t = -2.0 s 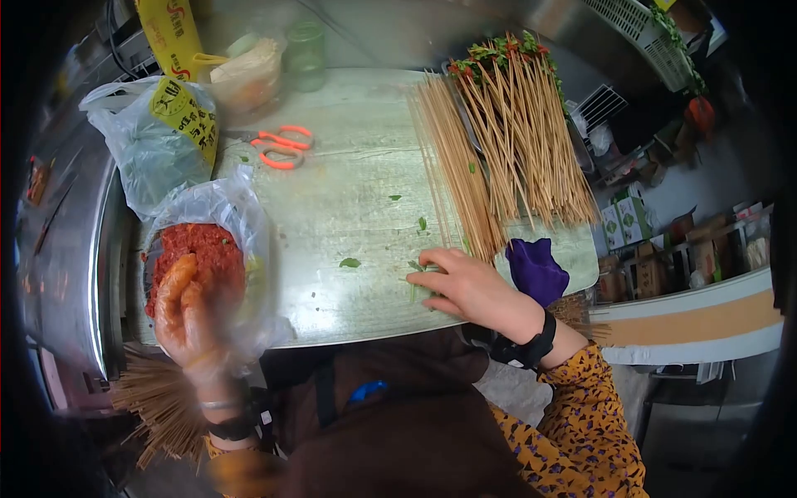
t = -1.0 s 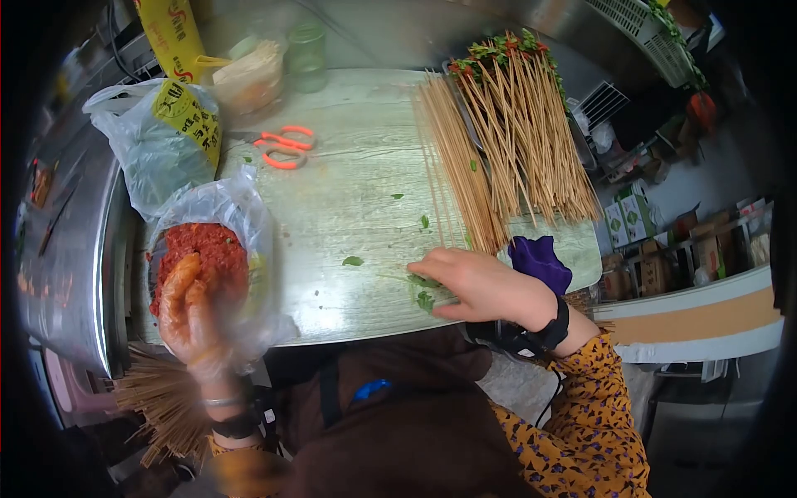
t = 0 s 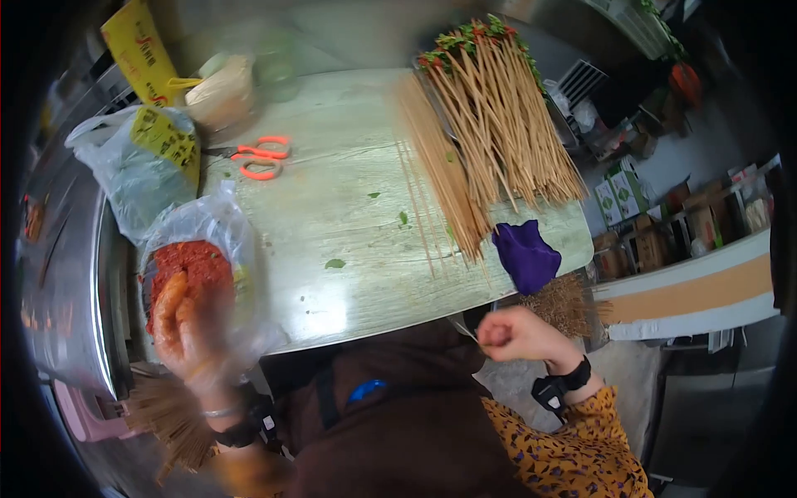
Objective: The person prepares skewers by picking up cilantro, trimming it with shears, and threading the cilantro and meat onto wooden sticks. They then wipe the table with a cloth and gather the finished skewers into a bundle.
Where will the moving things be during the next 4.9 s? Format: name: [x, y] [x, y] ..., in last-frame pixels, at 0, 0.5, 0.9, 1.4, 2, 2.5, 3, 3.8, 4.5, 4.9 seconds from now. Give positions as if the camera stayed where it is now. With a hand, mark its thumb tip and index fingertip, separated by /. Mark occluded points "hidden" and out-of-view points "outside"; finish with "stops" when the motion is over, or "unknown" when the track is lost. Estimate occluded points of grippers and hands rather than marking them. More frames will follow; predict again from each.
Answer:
purple cloth: [527, 255] [527, 255] [527, 255] [527, 252] [358, 228] [301, 291] [339, 161] [413, 217] [491, 320] [551, 230]
right hand: [489, 353]/[488, 346] [482, 271]/[479, 269] [489, 274]/[484, 275] [553, 270]/[562, 256] [379, 240]/[365, 205] [293, 343]/[280, 311] [330, 175]/[326, 141] [404, 246]/[405, 208] [502, 340]/[496, 318] [555, 240]/[565, 225]

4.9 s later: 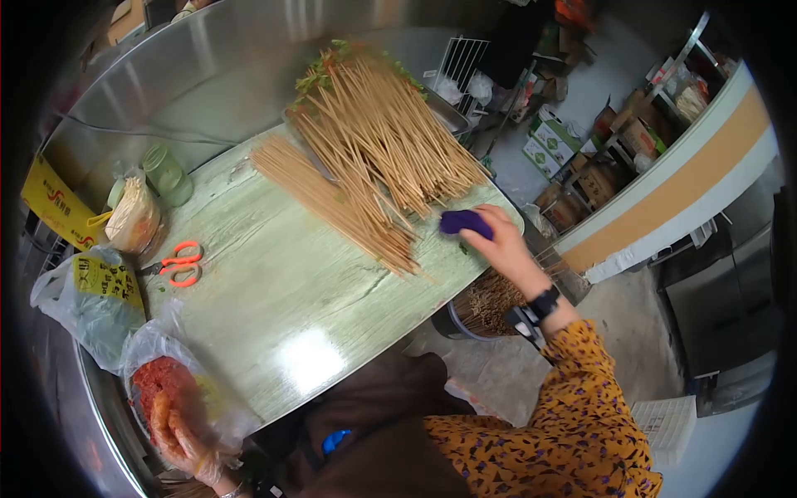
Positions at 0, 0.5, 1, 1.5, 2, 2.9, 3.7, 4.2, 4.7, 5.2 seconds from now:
purple cloth: [464, 224] [470, 329] [282, 274] [185, 221] [201, 274] [387, 357] [475, 309] [517, 282] [458, 233] [463, 257]
orange-handled scissors: [174, 264] [174, 264] [174, 264] [174, 264] [161, 286] [166, 291] stops
left hand: [172, 414]/[162, 399] [172, 414]/[163, 398] [171, 417]/[167, 407] [173, 417]/[169, 408] [171, 421]/[165, 409] [175, 419]/[170, 405] [173, 420]/[167, 406] [178, 420]/[169, 407] [114, 459]/[106, 405] [99, 436]/[93, 386]
right hand: [465, 236]/[471, 216] [482, 338]/[477, 319] [274, 272]/[259, 253] [195, 222]/[184, 219] [207, 288]/[202, 272] [402, 372]/[387, 357] [429, 285]/[428, 278] [543, 244]/[530, 247] [481, 239]/[486, 229] [182, 472]/[173, 465]

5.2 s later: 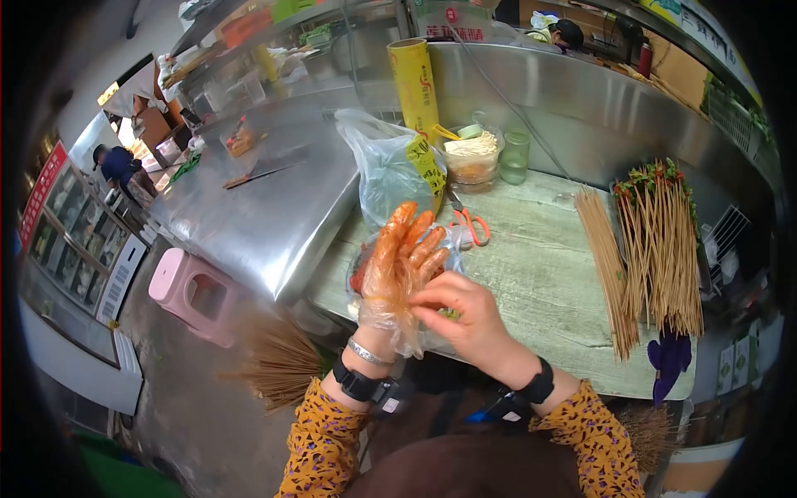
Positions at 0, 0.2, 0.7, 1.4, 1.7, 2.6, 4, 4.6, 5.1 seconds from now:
left hand: [384, 229]/[410, 209] [397, 239]/[415, 220] [405, 242]/[438, 222] [418, 252]/[416, 234] [400, 241]/[391, 226] [439, 266]/[411, 217] [277, 282]/[350, 265] [582, 284]/[601, 267] [663, 247]/[642, 239]
right hand: [421, 314]/[421, 305] [416, 322]/[418, 313] [411, 383]/[398, 380] [449, 287]/[450, 280] [439, 309]/[433, 310] [435, 296]/[414, 274] [520, 309]/[476, 330] [646, 380]/[640, 374] [687, 280]/[690, 279]

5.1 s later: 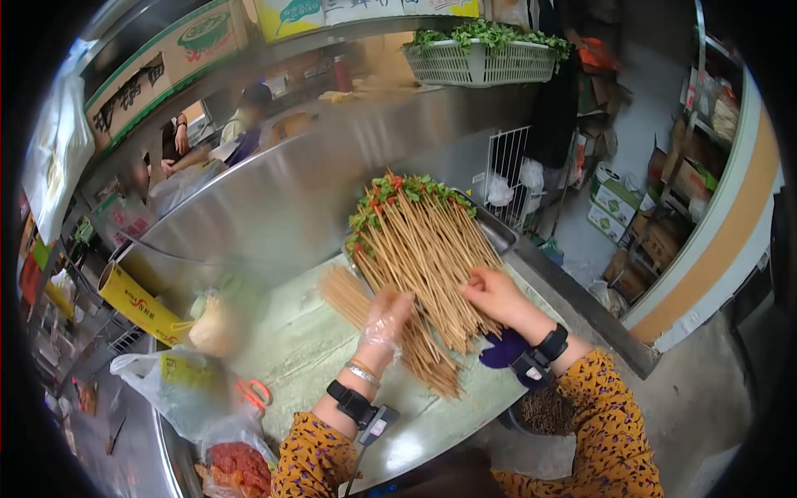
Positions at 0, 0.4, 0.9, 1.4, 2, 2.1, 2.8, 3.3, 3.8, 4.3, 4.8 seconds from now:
bundle of meat and cilantro skewers: [426, 255] [419, 252] [419, 257] [417, 257] [422, 247] [429, 247] [431, 239] [360, 275] [337, 295] [334, 294] [331, 293]
single meat and cilantro skewer: hidden hidden hidden hidden hidden hidden hidden hidden [444, 298] [401, 292] [373, 244]
left hand: [406, 293]/[390, 288] [430, 283]/[428, 286] [441, 268]/[442, 267] [435, 266]/[442, 264] [435, 299]/[423, 272] [407, 289]/[387, 269] [400, 282]/[377, 266] [384, 297]/[403, 287] [357, 320]/[361, 284] [349, 331]/[357, 283] [335, 328]/[341, 278]
right hand: [463, 290]/[471, 275] [453, 284]/[465, 275] [443, 284]/[450, 273] [437, 248]/[442, 266] [444, 282]/[454, 247] [448, 285]/[459, 244] [453, 284]/[465, 231] [405, 347]/[416, 288] [456, 369]/[460, 361] [438, 298]/[439, 295] [414, 314]/[414, 307]

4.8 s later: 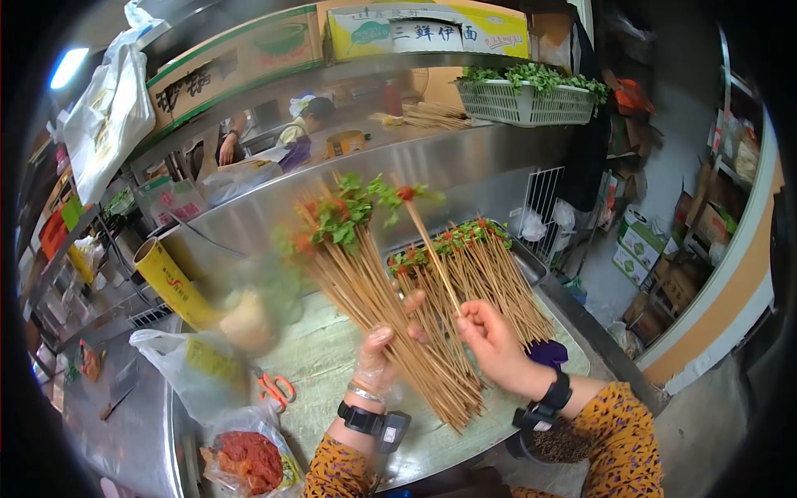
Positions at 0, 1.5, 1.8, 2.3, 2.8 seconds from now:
bundle of meat and cilantro skewers: [376, 301] [299, 358] [298, 368] [263, 382] outside
left hand: [391, 328]/[396, 285] [344, 412]/[331, 398] [336, 413]/[312, 393] [312, 441]/[298, 425] outside
right hand: [460, 324]/[459, 318] [324, 431]/[317, 413] [322, 435]/[314, 418] [324, 454]/[316, 438] outside/[229, 487]

